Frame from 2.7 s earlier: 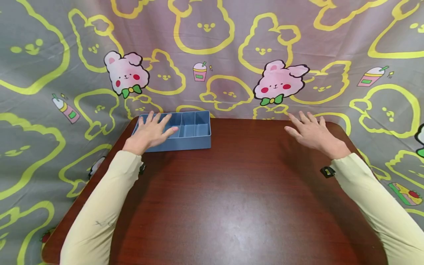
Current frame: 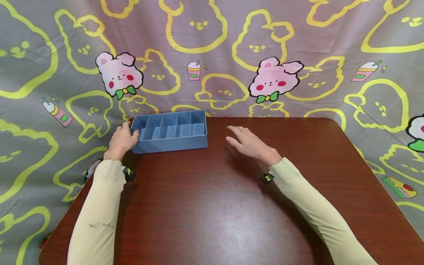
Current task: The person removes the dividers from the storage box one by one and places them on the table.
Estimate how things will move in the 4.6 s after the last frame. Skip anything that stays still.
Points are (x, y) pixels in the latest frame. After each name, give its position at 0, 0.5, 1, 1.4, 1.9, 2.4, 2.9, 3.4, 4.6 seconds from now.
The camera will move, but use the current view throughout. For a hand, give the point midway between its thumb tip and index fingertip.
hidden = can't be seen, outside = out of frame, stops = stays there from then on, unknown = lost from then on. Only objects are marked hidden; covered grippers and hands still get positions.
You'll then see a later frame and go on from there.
left hand: (132, 126) (129, 126) (129, 129) (128, 132) (127, 132) (128, 133) stops
right hand: (227, 134) (219, 134) (212, 134) (212, 134) (210, 134) (208, 133) (206, 131) stops

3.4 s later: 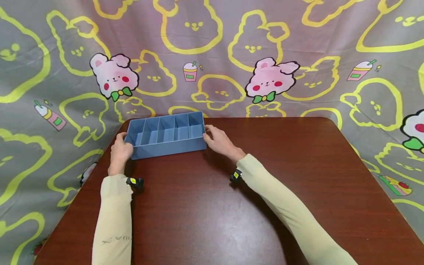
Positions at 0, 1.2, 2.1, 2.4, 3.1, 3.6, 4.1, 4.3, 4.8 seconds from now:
blue storage box with dividers: (166, 136) (166, 136) (167, 137) (168, 137) (168, 137) (171, 137) stops
left hand: (123, 137) (123, 138) (124, 139) (125, 139) (125, 139) (127, 139) (129, 138) stops
right hand: (203, 131) (204, 130) (206, 130) (207, 131) (207, 131) (209, 131) stops

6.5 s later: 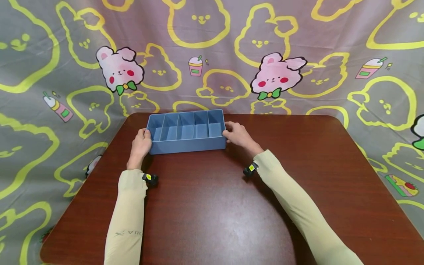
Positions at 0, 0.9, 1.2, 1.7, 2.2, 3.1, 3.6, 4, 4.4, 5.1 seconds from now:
blue storage box with dividers: (186, 132) (191, 132) (192, 133) (193, 132) (196, 130) (200, 131) (203, 130) (204, 130) (206, 131) (208, 130)
left hand: (145, 130) (153, 133) (154, 133) (153, 132) (156, 131) (161, 130) (163, 130) (164, 129) (166, 129) (168, 129)
right hand: (223, 128) (229, 128) (230, 128) (230, 128) (234, 126) (238, 126) (240, 127) (241, 127) (242, 127) (244, 128)

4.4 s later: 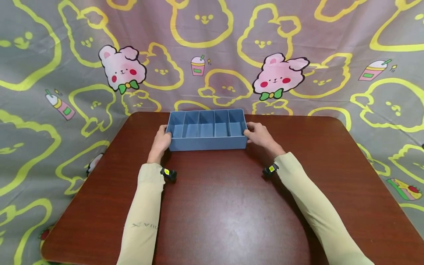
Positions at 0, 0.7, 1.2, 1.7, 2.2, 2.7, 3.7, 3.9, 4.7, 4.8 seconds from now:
blue storage box with dividers: (207, 131) (209, 130) (209, 130) (210, 130) (213, 130) (217, 130) (221, 130) (223, 131) (229, 131) (229, 131)
right hand: (244, 128) (246, 129) (245, 128) (247, 128) (250, 129) (254, 130) (259, 130) (260, 131) (267, 131) (267, 131)

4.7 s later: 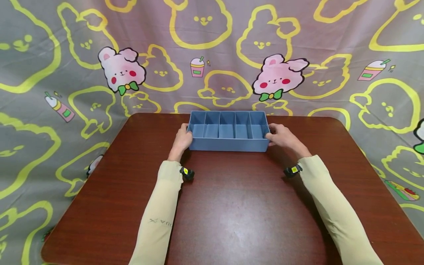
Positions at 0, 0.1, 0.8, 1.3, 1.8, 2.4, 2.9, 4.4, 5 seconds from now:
blue storage box with dividers: (229, 132) (229, 132) (232, 132) (234, 131) (236, 132) (237, 132) stops
left hand: (189, 127) (190, 127) (193, 127) (195, 127) (196, 127) (197, 127) stops
right hand: (266, 132) (267, 132) (271, 133) (273, 132) (274, 132) (276, 132) (277, 132) (281, 125) (280, 118)

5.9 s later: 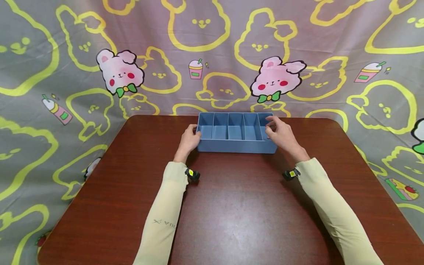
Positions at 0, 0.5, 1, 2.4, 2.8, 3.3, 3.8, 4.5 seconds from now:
right hand: (266, 123) (263, 125) (262, 125) (259, 131) (260, 131) (261, 131) (262, 128) (262, 126)

